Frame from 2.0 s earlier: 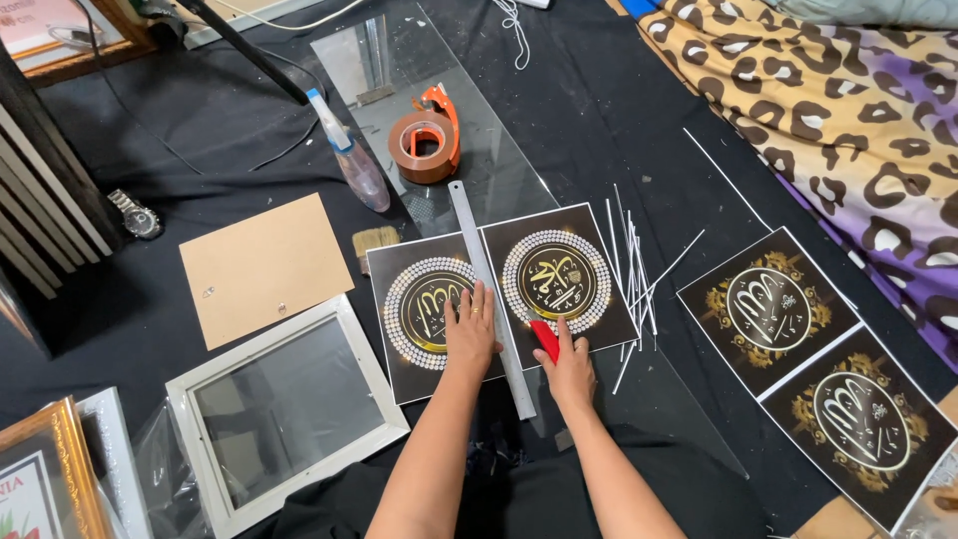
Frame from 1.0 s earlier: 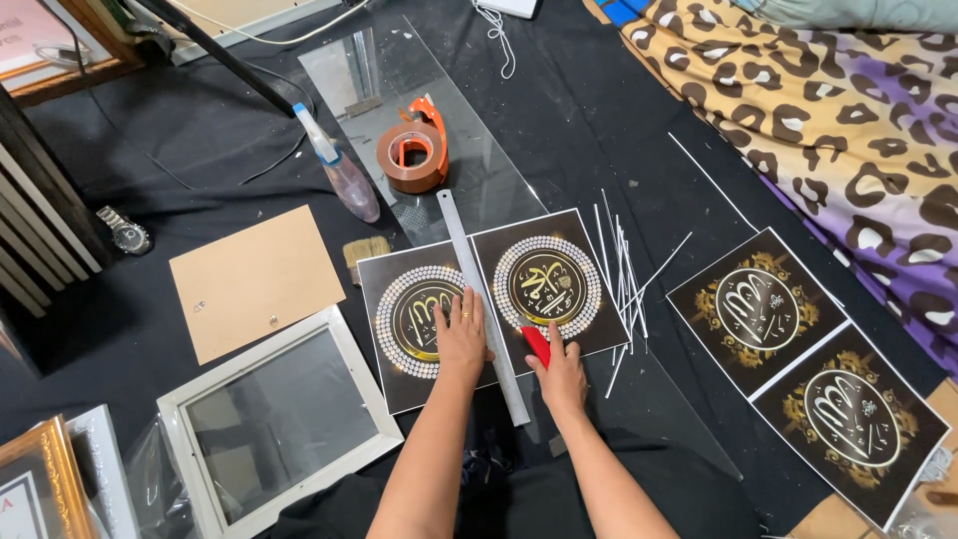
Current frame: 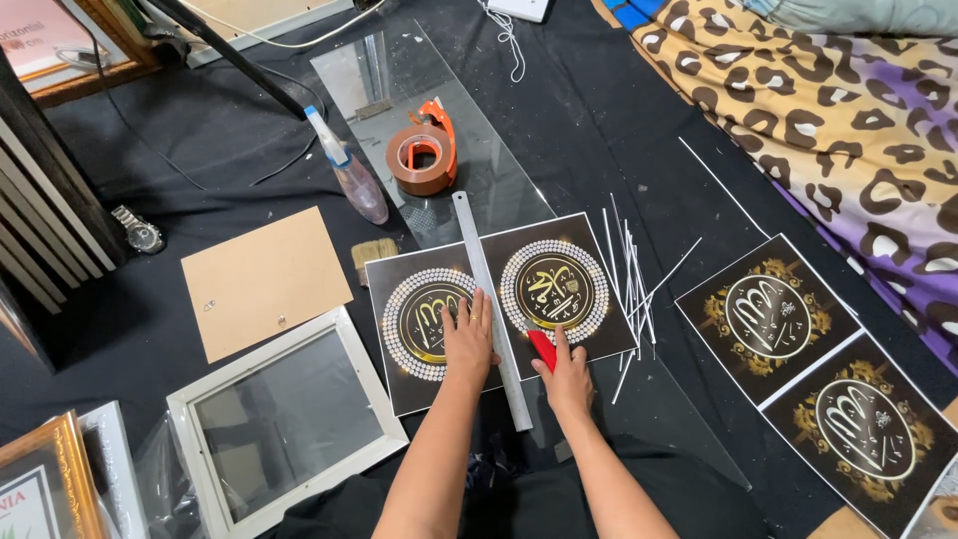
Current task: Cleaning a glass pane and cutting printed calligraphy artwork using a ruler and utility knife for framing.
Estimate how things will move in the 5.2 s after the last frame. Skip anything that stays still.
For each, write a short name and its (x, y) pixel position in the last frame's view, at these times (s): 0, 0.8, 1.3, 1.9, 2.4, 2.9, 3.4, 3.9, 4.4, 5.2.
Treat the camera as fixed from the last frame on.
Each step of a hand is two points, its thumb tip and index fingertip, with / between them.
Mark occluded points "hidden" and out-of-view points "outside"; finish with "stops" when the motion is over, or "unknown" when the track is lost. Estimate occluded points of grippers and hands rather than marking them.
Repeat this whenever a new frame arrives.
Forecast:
red utility knife: (543, 350) (542, 351) (568, 348) (758, 403) (774, 425) (788, 417) (652, 403) (590, 411) (588, 411) (672, 381)
calligraphy sheet with gold floral ornament: (811, 370) (811, 370) (811, 370) (811, 370) (826, 367) (824, 361) (654, 298) (542, 339) (537, 328) (648, 298)
left hand: (498, 362)/(485, 297) (496, 359)/(485, 299) (522, 465)/(530, 424) (491, 449)/(485, 429) (488, 447)/(485, 431) (487, 447)/(483, 432) (492, 465)/(488, 445) (447, 450)/(442, 424) (447, 454)/(444, 434) (440, 437)/(448, 427)
right hand: (535, 361)/(558, 329) (534, 361)/(557, 329) (556, 355)/(570, 335) (759, 389)/(759, 385) (782, 403)/(770, 400) (780, 405)/(797, 410) (645, 378)/(644, 379) (575, 397)/(591, 388) (576, 392)/(584, 390) (669, 360)/(674, 358)

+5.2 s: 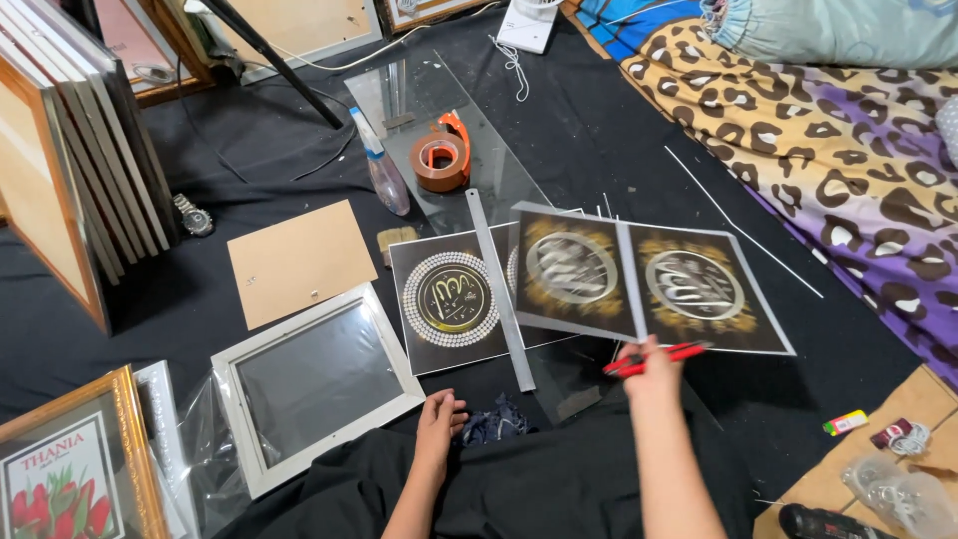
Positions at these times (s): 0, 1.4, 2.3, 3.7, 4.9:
red utility knife: (656, 358) (546, 342) (543, 340) (672, 378) (510, 406)
calligraphy sheet with gold floral ornament: (632, 281) (717, 327) (717, 327) (723, 327) (463, 324)
left hand: (448, 398)/(454, 393) (502, 332)/(488, 280) (501, 335)/(489, 282) (499, 376)/(485, 381) (453, 395)/(464, 395)
right hand: (652, 338)/(657, 338) (553, 353)/(543, 317) (550, 351)/(542, 315) (675, 365)/(674, 362) (492, 395)/(500, 383)

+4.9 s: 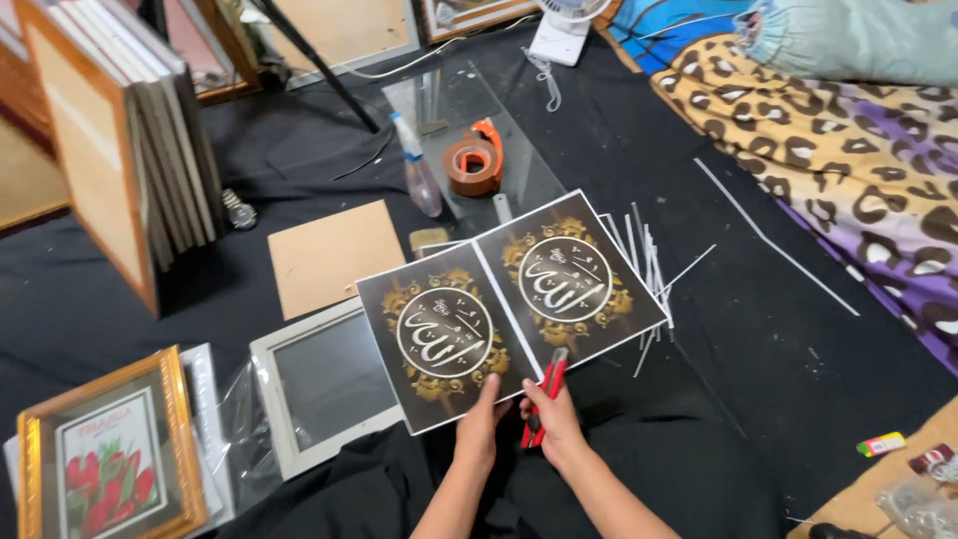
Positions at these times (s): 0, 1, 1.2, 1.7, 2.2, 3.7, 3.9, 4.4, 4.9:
red utility knife: (545, 398) (576, 357) (583, 355) (558, 365) (545, 376) (699, 356) (686, 344) (572, 365) (559, 377)
steel ruler: (504, 210) (559, 279) (581, 272) (575, 277) (576, 286) (808, 348) (709, 305) (544, 275) (544, 292)
calligraphy sheet with pearl rings: (540, 287) (540, 287) (540, 287) (540, 287) (540, 287) (774, 332) stops
calligraphy sheet with gold floral ornament: (509, 310) (428, 345) (426, 347) (413, 346) (411, 346) (444, 331) (497, 317) (549, 289) (555, 287)
left hand: (492, 381)/(500, 383) (419, 412)/(426, 407) (407, 414)/(415, 410) (396, 421)/(408, 414) (396, 421)/(406, 412) (419, 402)/(430, 397) (463, 376)/(473, 375) (510, 339)/(512, 338) (529, 318)/(524, 298)
right hand: (528, 386)/(535, 375) (560, 359)/(568, 368) (566, 356)/(568, 360) (551, 344)/(547, 345) (536, 354)/(535, 358) (711, 331)/(710, 338) (696, 317)/(693, 322) (554, 368)/(567, 359) (552, 382)/(571, 382)

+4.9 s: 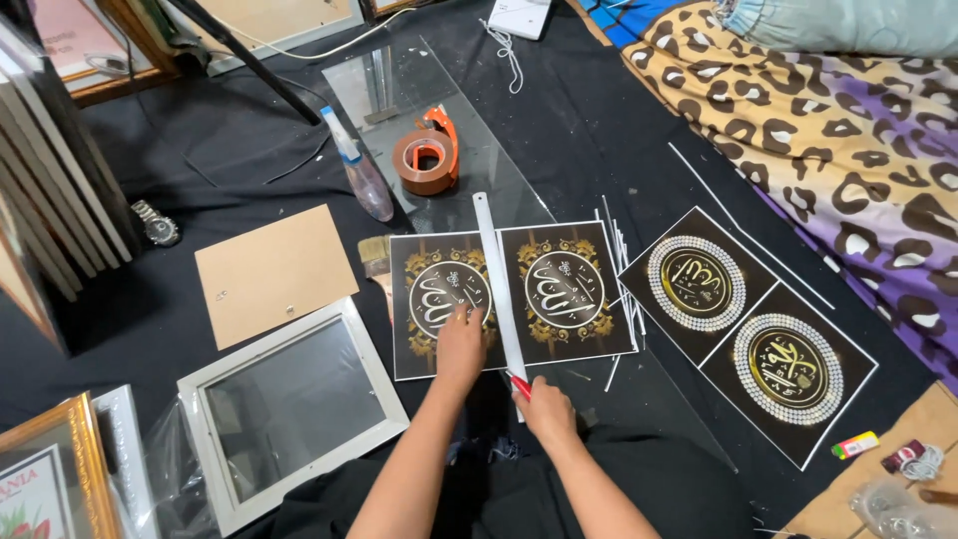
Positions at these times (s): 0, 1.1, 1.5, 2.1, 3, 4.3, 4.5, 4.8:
red utility knife: (524, 389) (518, 375) (518, 375) (517, 378) (512, 382) (533, 337) (545, 351) (539, 346)
left hand: (487, 334)/(481, 312) (499, 337)/(486, 274) stops
right hand: (516, 397)/(537, 393) (518, 400)/(514, 351) (520, 401)/(514, 352) (515, 403)/(517, 350) (518, 405)/(522, 358) (540, 337)/(531, 331) (554, 326)/(542, 346) (544, 332)/(538, 336)

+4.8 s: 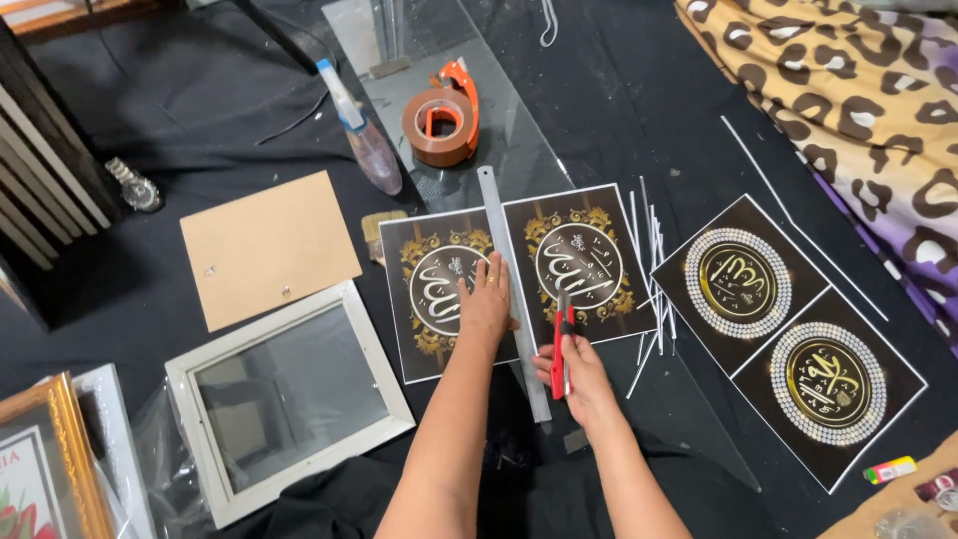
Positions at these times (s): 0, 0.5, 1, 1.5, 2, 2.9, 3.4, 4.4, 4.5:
red utility knife: (561, 347) (530, 230) (510, 233) (515, 270) (528, 327) (552, 403) (526, 233) (527, 305) (530, 318)
left hand: (516, 328)/(504, 263) (503, 301)/(506, 266) (498, 297)/(506, 264) (505, 296)/(507, 267) (507, 309)/(506, 268) (519, 329)/(506, 264) (505, 303)/(509, 266) stops
right hand: (569, 334)/(561, 335) (525, 241)/(533, 218) (508, 245)/(506, 217) (517, 278)/(514, 248) (533, 338)/(529, 306) (557, 426)/(560, 386) (528, 246)/(527, 219) (532, 314)/(526, 285) (536, 329)/(529, 298)

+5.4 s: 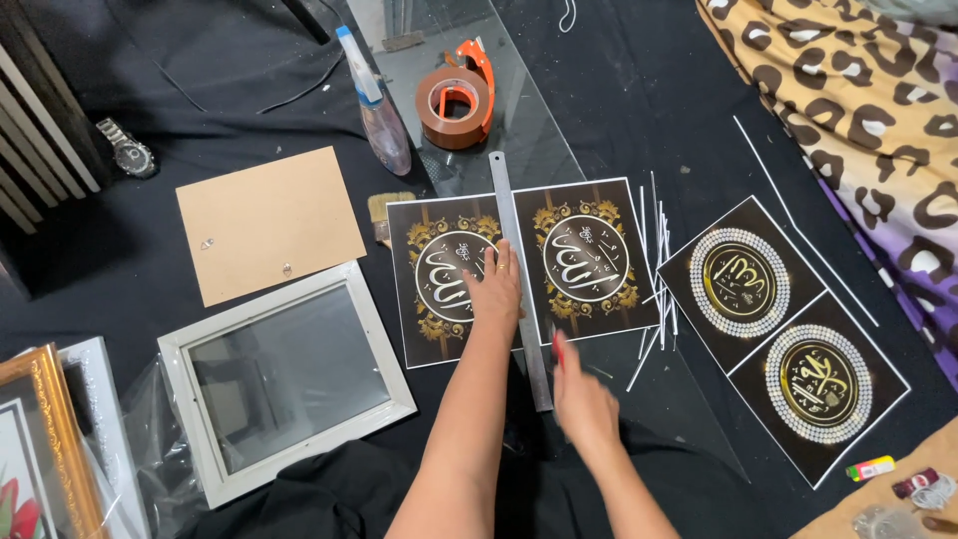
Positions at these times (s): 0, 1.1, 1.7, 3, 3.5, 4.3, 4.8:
red utility knife: (558, 349) (522, 249) (538, 319) (526, 213) (520, 238) (545, 359) (655, 316)
left hand: (521, 315)/(511, 250) (511, 280)/(512, 253) (516, 296)/(513, 252) (503, 280)/(510, 250) (504, 279)/(510, 251) (511, 302)/(511, 251) (514, 317)/(509, 254)
right hand: (559, 373)/(564, 336) (523, 258)/(522, 233) (544, 335)/(542, 306) (529, 228)/(530, 202) (525, 251)/(522, 225) (552, 382)/(553, 346) (648, 337)/(657, 323)

